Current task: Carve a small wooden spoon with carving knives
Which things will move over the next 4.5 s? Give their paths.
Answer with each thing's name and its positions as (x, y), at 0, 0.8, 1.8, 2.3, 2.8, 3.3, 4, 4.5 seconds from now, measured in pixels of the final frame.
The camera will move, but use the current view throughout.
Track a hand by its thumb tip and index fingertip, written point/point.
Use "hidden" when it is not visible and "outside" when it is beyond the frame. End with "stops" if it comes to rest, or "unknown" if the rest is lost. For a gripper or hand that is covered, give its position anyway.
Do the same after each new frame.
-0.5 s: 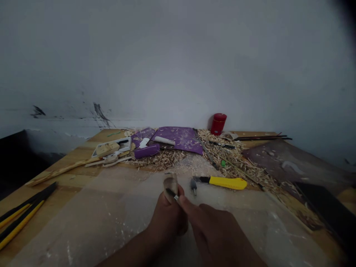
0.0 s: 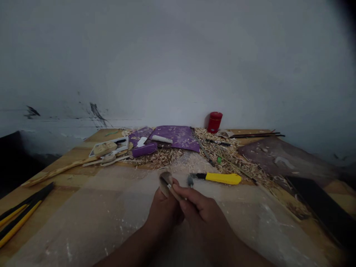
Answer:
small wooden spoon: (165, 182) (165, 179) (163, 174) (165, 177) (165, 177) (161, 176) (166, 175) (161, 175)
wooden-handled carving knife: (176, 194) (173, 189) (173, 189) (174, 185) (173, 187) (168, 187) (178, 185) (174, 186)
left hand: (184, 187)/(177, 190) (179, 190)/(173, 188) (177, 184)/(171, 185) (181, 183)/(174, 187) (176, 187)/(171, 186) (176, 184)/(170, 185) stops
right hand: (183, 202)/(171, 186) (193, 210)/(176, 192) (183, 202)/(172, 185) (185, 198)/(173, 182) (192, 208)/(176, 189) (186, 202)/(174, 184) (197, 206)/(179, 186) (184, 207)/(175, 187)

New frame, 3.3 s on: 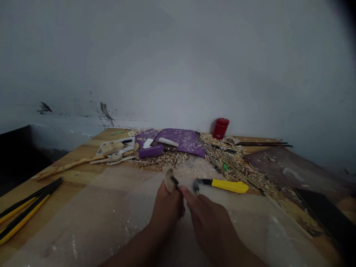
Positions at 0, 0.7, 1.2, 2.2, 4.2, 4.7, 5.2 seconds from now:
small wooden spoon: (170, 179) (174, 178) (170, 177) (171, 176) (175, 201) (148, 194) (148, 173)
wooden-handled carving knife: (182, 190) (192, 189) (186, 189) (186, 188) (247, 240) stops
left hand: (184, 187)/(178, 188) (182, 188)/(180, 189) (183, 189)/(178, 189) (185, 186)/(179, 188) (189, 225)/(184, 219) (186, 221)/(181, 213) (165, 183)/(164, 182)
right hand: (194, 207)/(182, 188) (206, 212)/(188, 190) (192, 212)/(183, 191) (185, 210)/(181, 188) outside unknown

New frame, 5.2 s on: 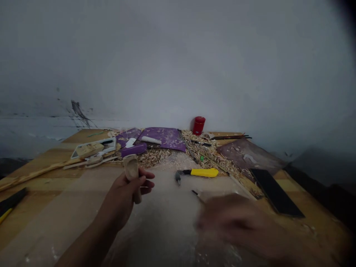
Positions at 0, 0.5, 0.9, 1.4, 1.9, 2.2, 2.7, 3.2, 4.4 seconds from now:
small wooden spoon: (131, 169) (137, 172) (127, 169) (123, 171) (135, 172) (144, 173) (171, 166) (162, 171) (162, 177)
wooden-handled carving knife: (200, 197) (200, 197) (200, 197) (200, 197) (200, 197) (209, 202) (213, 172) (183, 171) (176, 178)
left hand: (148, 176)/(147, 176) (148, 181)/(144, 179) (140, 175)/(137, 174) (134, 172)/(132, 171) unknown

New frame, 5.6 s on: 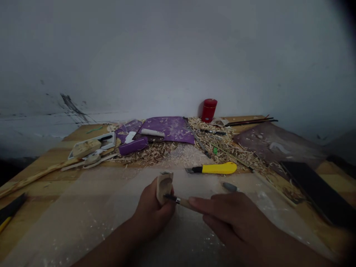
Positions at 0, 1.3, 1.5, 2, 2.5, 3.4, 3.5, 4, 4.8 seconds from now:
small wooden spoon: (164, 188) (163, 182) (161, 183) (164, 186) (165, 183) (167, 185) (169, 186) (166, 180) (157, 177)
wooden-handled carving knife: (188, 205) (179, 199) (184, 198) (186, 201) (180, 200) (187, 201) (188, 202) (179, 196) (174, 202)
left hand: (170, 199)/(171, 197) (176, 193)/(171, 187) (175, 191)/(170, 188) (176, 201)/(171, 194) (180, 196)/(173, 190) (180, 198)/(173, 192) (181, 200)/(175, 193) (179, 192)/(173, 187) (175, 182)/(166, 182)
right hand: (209, 218)/(186, 202) (193, 216)/(178, 196) (192, 208)/(178, 192) (201, 214)/(182, 197) (203, 217)/(182, 200) (204, 213)/(184, 198) (206, 214)/(185, 200) (194, 218)/(177, 197) (185, 212)/(172, 198)

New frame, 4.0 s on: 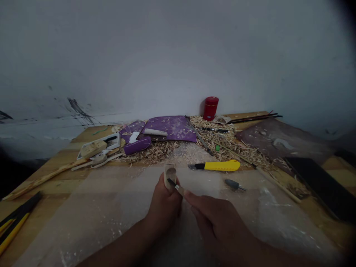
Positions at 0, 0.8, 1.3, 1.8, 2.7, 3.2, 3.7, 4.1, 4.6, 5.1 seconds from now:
small wooden spoon: (170, 177) (160, 175) (163, 179) (164, 177) (166, 180) (167, 180) (168, 178) (168, 180) (167, 178) (162, 174)
left hand: (182, 189)/(176, 184) (178, 179)/(169, 180) (178, 186)/(171, 184) (179, 186)/(171, 184) (178, 196)/(173, 188) (184, 192)/(175, 190) (186, 189)/(177, 188) (179, 198)/(175, 188) (182, 189)/(176, 184) (178, 183)/(172, 184)
right hand: (197, 213)/(180, 194) (188, 206)/(175, 194) (205, 213)/(184, 195) (195, 217)/(181, 196) (201, 211)/(183, 196) (199, 214)/(182, 196) (189, 201)/(177, 190) (199, 208)/(178, 197) (193, 210)/(178, 196) (192, 198)/(180, 186)

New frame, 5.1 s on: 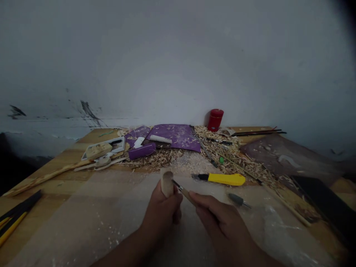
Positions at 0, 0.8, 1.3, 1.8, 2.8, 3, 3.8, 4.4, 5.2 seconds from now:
small wooden spoon: (167, 182) (170, 187) (167, 184) (163, 189) (166, 189) (165, 188) (169, 188) (165, 186) (165, 188)
wooden-handled carving knife: (189, 196) (185, 203) (180, 200) (182, 202) (187, 206) (185, 207) (189, 205) (181, 206) (187, 207)
left hand: (182, 193)/(176, 193) (185, 198)/(178, 193) (181, 198)/(175, 191) (182, 204)/(172, 199) (183, 197)/(174, 192) (181, 193)/(175, 194) (186, 194)/(178, 196) (181, 188)/(174, 194) (185, 195)/(175, 195)
right hand: (198, 210)/(185, 196) (201, 228)/(187, 205) (196, 224)/(182, 204) unknown

